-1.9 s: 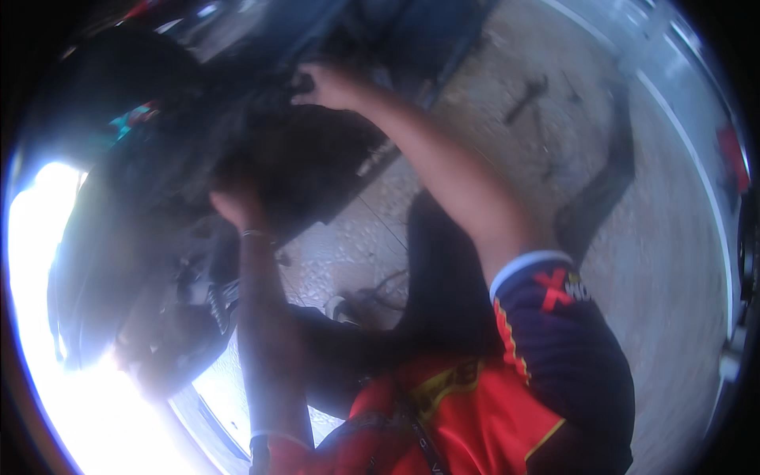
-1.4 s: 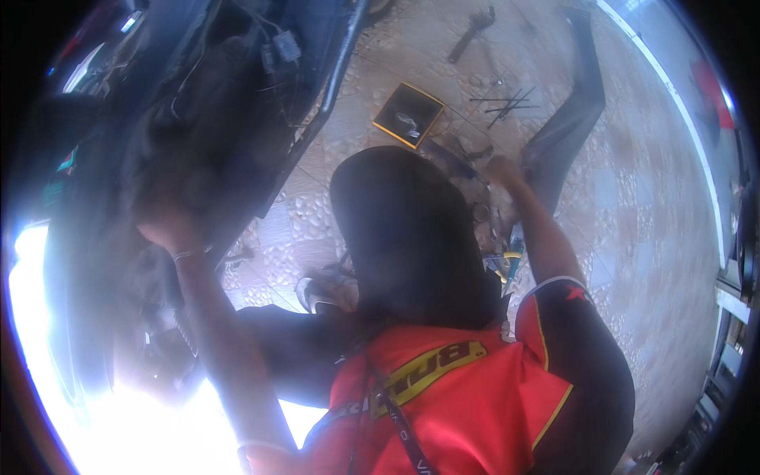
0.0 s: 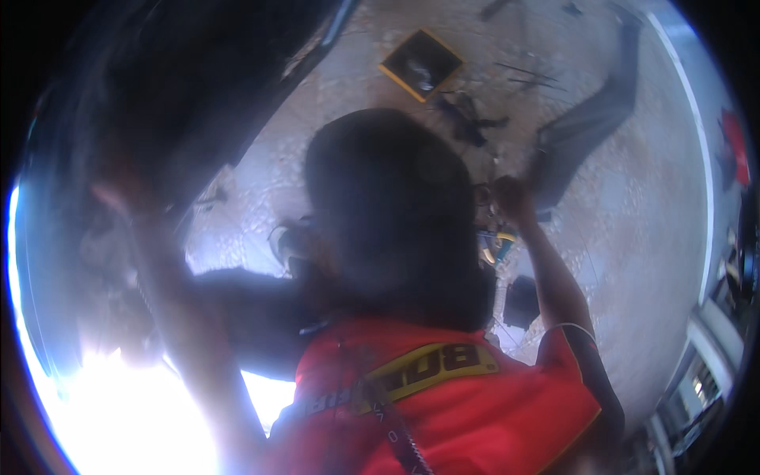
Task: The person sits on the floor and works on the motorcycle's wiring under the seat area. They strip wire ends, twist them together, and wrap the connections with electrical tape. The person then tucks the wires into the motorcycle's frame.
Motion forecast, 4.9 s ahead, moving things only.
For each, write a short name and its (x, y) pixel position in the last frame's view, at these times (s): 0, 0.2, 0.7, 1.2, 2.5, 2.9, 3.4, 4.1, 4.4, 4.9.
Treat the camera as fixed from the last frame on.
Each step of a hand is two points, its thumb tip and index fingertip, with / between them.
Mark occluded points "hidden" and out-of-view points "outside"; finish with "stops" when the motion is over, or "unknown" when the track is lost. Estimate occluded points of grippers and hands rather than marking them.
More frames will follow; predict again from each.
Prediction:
wire stripper pliers with yellow accents: hidden hidden hidden hidden hidden hidden hidden outside (556, 23) (502, 47)
left hand: (113, 149)/(107, 139) (99, 160)/(99, 137) (110, 147)/(105, 136) (118, 127)/(110, 140) (107, 167)/(104, 172) (113, 166)/(107, 169) (118, 164)/(115, 170) (117, 165)/(106, 167) (129, 140)/(112, 156) (135, 117)/(119, 133)
right hand: (495, 188)/(497, 186) (502, 230)/(502, 231) (535, 231)/(538, 231) (503, 194)/(506, 194) outside outside outside outside (573, 13)/(570, 9) (499, 26)/(493, 8)

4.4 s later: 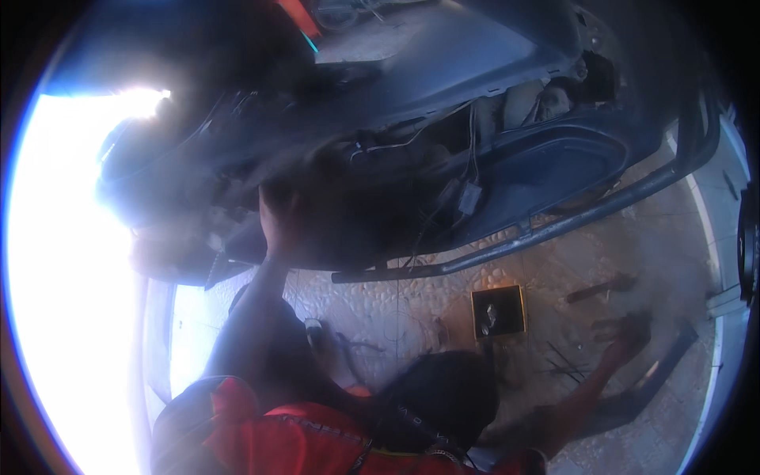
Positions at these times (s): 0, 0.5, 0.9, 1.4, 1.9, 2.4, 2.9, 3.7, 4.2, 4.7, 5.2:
wire stripper pliers with yellow accents: (615, 329) (516, 360) (381, 249) (333, 189) (334, 188) (332, 186) (317, 191) (319, 208) (557, 358) (557, 351) (557, 342)
left hand: (297, 193)/(279, 182) (312, 191)/(296, 182) (319, 192)/(300, 179) (321, 193)/(298, 180) (323, 193)/(299, 179) (322, 192)/(297, 180) (321, 192)/(297, 180) (321, 191)/(300, 183) (320, 190)/(296, 178) (310, 186)/(295, 180) (303, 180)/(288, 174)
right hand: (633, 326)/(636, 318) (534, 342)/(548, 323) (407, 235)/(419, 239) (366, 186)/(365, 192) (366, 185)/(365, 192) (365, 182)/(364, 190) (351, 171)/(353, 187) (345, 207)/(358, 215) (543, 362)/(550, 360) (521, 296)/(533, 291) (456, 107)/(465, 97)

